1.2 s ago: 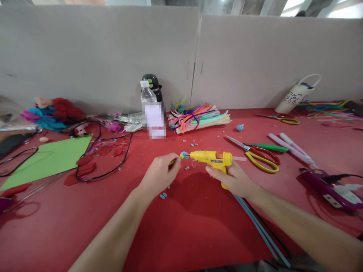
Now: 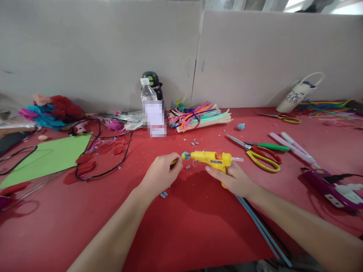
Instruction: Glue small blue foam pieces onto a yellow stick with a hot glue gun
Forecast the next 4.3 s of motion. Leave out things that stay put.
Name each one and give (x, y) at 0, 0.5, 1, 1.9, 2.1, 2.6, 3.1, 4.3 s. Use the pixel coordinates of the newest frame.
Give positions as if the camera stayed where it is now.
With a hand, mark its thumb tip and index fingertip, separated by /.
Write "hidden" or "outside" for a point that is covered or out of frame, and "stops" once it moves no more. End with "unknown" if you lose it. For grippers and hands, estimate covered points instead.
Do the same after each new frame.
yellow hot glue gun: (216, 161) (228, 151) (233, 152) stops
yellow stick with blue foam tip: (184, 156) (177, 149) (169, 145) (165, 144) (165, 143) (174, 144) (189, 149) (189, 151)
small blue foam piece: hidden hidden hidden hidden hidden (185, 161) (191, 158) (193, 155)
left hand: (181, 160)/(179, 168) (173, 154)/(172, 160) (165, 150)/(165, 157) (160, 149)/(163, 153) (161, 149)/(163, 153) (171, 149)/(172, 155) (188, 154)/(184, 163) (187, 158)/(184, 166)
right hand: (208, 168)/(203, 170) (220, 157)/(221, 158) unknown

